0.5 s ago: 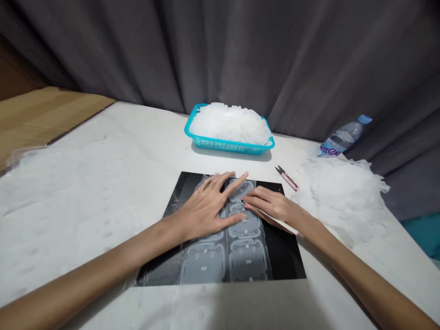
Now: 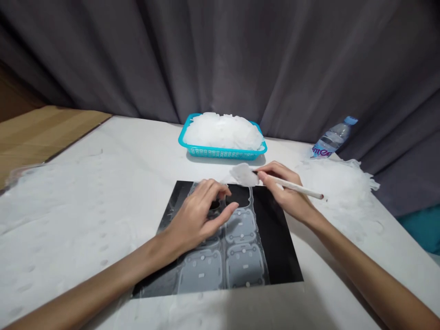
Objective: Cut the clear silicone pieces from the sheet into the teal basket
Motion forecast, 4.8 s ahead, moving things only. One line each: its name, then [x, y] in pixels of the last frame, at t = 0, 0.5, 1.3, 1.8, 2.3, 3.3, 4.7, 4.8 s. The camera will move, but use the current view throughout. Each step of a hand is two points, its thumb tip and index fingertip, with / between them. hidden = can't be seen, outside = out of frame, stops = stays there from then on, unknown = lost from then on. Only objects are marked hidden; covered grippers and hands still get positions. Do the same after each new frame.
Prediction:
white craft knife: [289, 184] [279, 191] [263, 216] [263, 207] [252, 203] [265, 194] [295, 185] [295, 165]
clear silicone piece: [244, 174] [231, 203] [229, 206] [231, 215] [234, 224] [241, 218] [264, 172] [265, 160]
left hand: [236, 201]/[232, 195] [242, 201]/[232, 199] [243, 202]/[239, 201] [245, 214]/[240, 214] [248, 214]/[244, 217] [241, 211]/[242, 219] [248, 247]/[251, 212] [249, 248]/[251, 220]
right hand: [259, 176]/[254, 179] [262, 179]/[251, 193] [246, 203]/[243, 205] [247, 204]/[241, 200] [237, 204]/[236, 204] [258, 183]/[258, 186] [276, 167]/[274, 166] [277, 152]/[277, 152]

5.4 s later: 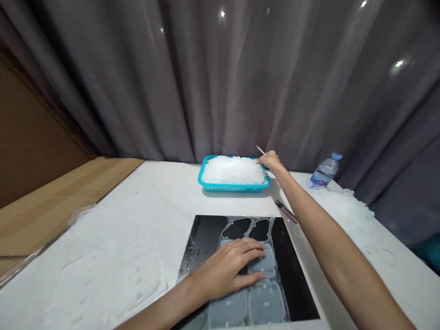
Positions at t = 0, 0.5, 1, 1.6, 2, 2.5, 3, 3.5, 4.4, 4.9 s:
white craft knife: [263, 152] [311, 211] [312, 266] [307, 273] [308, 285] [311, 293] [305, 234] [319, 277] [297, 262] [289, 253]
clear molded silicone sheet: [247, 275] [250, 273] [253, 270] stops
clear silicone piece: [261, 260] [261, 260] [261, 260] [261, 260] [261, 260] [261, 260] [276, 228] [263, 244] [265, 248] [268, 258]
left hand: [267, 280]/[271, 258] [266, 268]/[269, 248] [271, 283]/[273, 247] [276, 282]/[274, 243] [276, 283]/[274, 244] [276, 283]/[274, 244] [275, 281]/[263, 220] [265, 230]/[267, 248] [271, 243]/[265, 247] [276, 264]/[265, 259]
right hand: [258, 150]/[262, 149] [303, 190]/[284, 200] [285, 264]/[280, 263] [280, 271]/[276, 270] [283, 274]/[276, 274] [283, 272]/[273, 269] [287, 220]/[278, 217] [283, 267]/[269, 254] [274, 244]/[273, 249] [280, 239]/[278, 242]

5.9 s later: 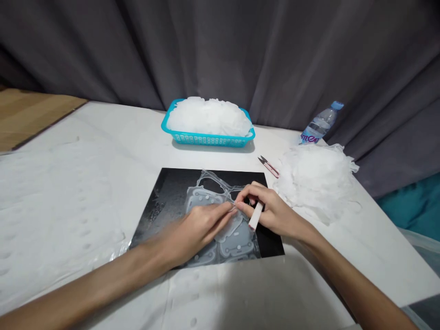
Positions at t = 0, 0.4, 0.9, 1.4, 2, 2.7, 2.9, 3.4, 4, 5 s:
white craft knife: [256, 214] [265, 200] [266, 221] [259, 222] [218, 90] [240, 220] [240, 226] [239, 226] [242, 235] [240, 229]
clear molded silicone sheet: [219, 225] [223, 227] [221, 227] [221, 227] [216, 232] stops
clear silicone piece: [230, 223] [227, 210] [231, 208] [228, 203] hidden hidden hidden hidden hidden hidden
left hand: [233, 218]/[235, 224] [228, 203]/[230, 211] [228, 200]/[233, 205] [220, 206]/[226, 202] [204, 241]/[216, 206] [203, 236]/[218, 200] stops
right hand: [237, 205]/[237, 208] [250, 186]/[248, 186] [246, 206]/[244, 207] [247, 201]/[238, 197] [215, 72]/[217, 88] [212, 220]/[210, 218] [214, 223]/[210, 222] stops

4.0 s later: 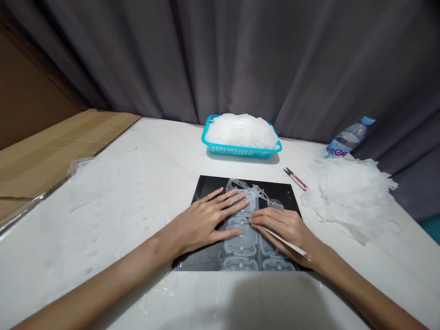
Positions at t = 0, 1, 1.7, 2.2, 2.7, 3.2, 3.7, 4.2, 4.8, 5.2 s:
white craft knife: [280, 239] [279, 232] [282, 239] [285, 240] [288, 242] [289, 237] [281, 238] [296, 200] [285, 230] [285, 230]
clear silicone piece: [242, 203] [242, 203] [242, 203] [242, 203] [242, 203] [242, 203] [244, 201] [253, 185] [239, 213] [240, 219]
left hand: [243, 237]/[252, 202] [243, 235]/[254, 201] [243, 234]/[254, 201] [243, 233]/[254, 202] [243, 233]/[254, 201] [243, 233]/[253, 201] [245, 231]/[244, 184] [244, 214]/[242, 207] [250, 212]/[251, 208] [253, 214]/[247, 217]
right hand: [255, 229]/[249, 226] [256, 227]/[249, 225] [261, 228]/[254, 228] [261, 230]/[253, 229] [263, 228]/[255, 228] [262, 229]/[256, 226] [250, 222]/[243, 214] [268, 184]/[261, 184] [266, 203]/[252, 195] [259, 225]/[257, 224]

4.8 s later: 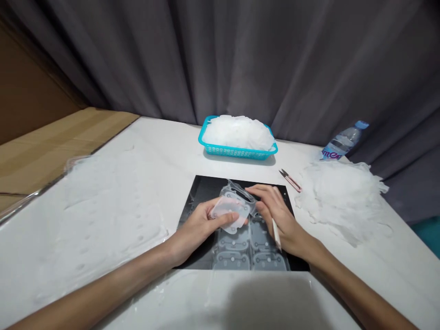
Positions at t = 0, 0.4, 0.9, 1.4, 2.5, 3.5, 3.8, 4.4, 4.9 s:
white craft knife: [276, 231] [276, 231] [272, 232] [274, 221] [264, 225] [264, 219] [264, 221] [257, 223] [264, 216]
clear molded silicone sheet: [250, 235] [249, 235] [250, 237] [254, 236] [254, 243] [255, 239] stops
clear silicone piece: [230, 214] [231, 219] [231, 218] [227, 212] [235, 241] [232, 223] [228, 225] [235, 231] [231, 220]
left hand: [242, 213]/[243, 209] [244, 215]/[239, 218] [247, 220]/[240, 215] [246, 219]/[237, 214] [240, 234]/[245, 239] [245, 218]/[242, 220] [242, 219]/[237, 223] [238, 237]/[249, 236] [233, 207]/[227, 209]
right hand: [258, 204]/[245, 196] [250, 225]/[249, 225] [252, 223]/[254, 225] [257, 220]/[255, 215] [250, 232]/[253, 234] [248, 219]/[249, 224] [248, 221]/[248, 226] [247, 217]/[250, 221] [247, 212]/[245, 214]

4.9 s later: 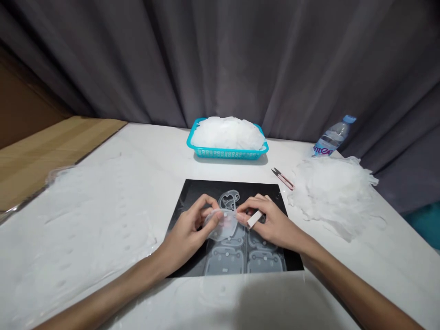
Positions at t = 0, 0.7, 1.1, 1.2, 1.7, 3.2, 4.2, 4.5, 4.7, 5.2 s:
white craft knife: [255, 218] [253, 232] [267, 221] [259, 237] [261, 246] [305, 222] [287, 236] [285, 246] [297, 244] [291, 242]
clear molded silicone sheet: [246, 240] [246, 244] [244, 242] [242, 243] [242, 243] [232, 228] stops
left hand: [223, 210]/[217, 213] [238, 289]/[251, 293] [220, 221]/[227, 217] [222, 222]/[227, 218] [226, 229]/[228, 225] [227, 227]/[228, 190] [251, 248]/[255, 216] stops
right hand: [237, 214]/[236, 217] [243, 226]/[249, 230] [245, 207]/[243, 201] [237, 221]/[235, 214] [238, 228]/[234, 225] [275, 217]/[271, 219] [260, 234]/[255, 235] [262, 237]/[253, 238] [269, 236]/[261, 238] [267, 236]/[259, 236]

